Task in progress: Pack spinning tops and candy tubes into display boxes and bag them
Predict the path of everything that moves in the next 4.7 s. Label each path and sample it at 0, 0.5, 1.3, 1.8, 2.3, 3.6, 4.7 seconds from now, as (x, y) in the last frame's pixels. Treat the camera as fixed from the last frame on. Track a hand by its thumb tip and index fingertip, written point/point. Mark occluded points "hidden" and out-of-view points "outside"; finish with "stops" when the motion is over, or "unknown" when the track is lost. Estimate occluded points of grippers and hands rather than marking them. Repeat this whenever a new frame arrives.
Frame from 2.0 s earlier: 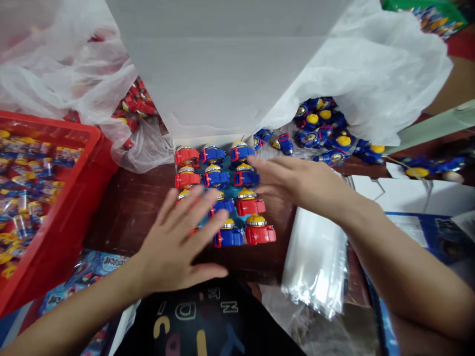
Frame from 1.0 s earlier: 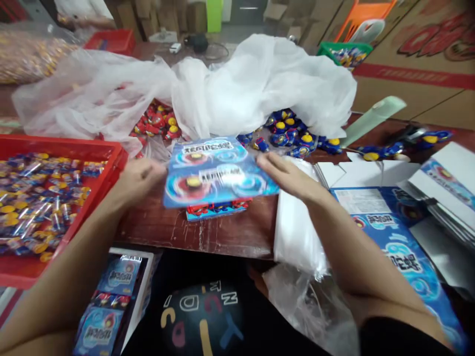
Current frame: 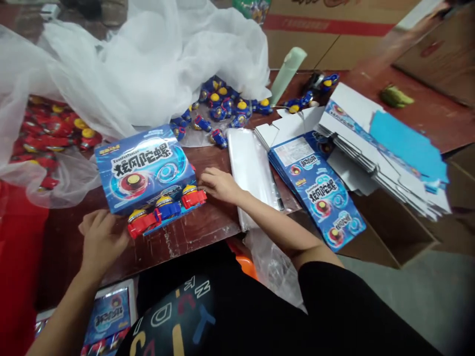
blue display box of spinning tops: (148, 181) (144, 178) (149, 196) (149, 196) (149, 196) (149, 196) (160, 238)
clear plastic bag: hidden (253, 175) (256, 185) (282, 173) hidden (149, 291) (192, 320)
left hand: (123, 225)/(120, 222) (214, 197)/(205, 176) (233, 159)/(220, 136) (222, 171)/(208, 144) unknown
right hand: (200, 186)/(201, 183) (237, 176)/(232, 172) (246, 144)/(249, 138) (340, 96)/(293, 97) unknown

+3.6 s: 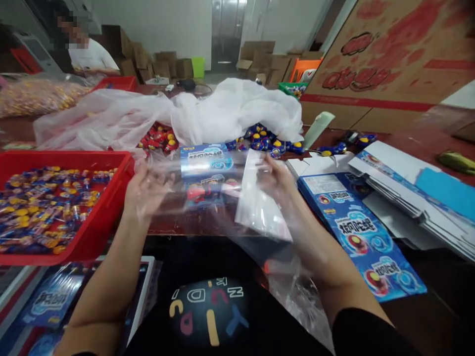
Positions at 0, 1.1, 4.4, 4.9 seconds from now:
blue display box of spinning tops: (209, 174) (197, 215) hidden (200, 171)
clear plastic bag: (212, 198) (207, 280) hidden (197, 172)
left hand: (147, 156)/(154, 176) (180, 266)/(172, 244) unknown
right hand: (268, 152)/(261, 169) (224, 254)/(226, 224) unknown

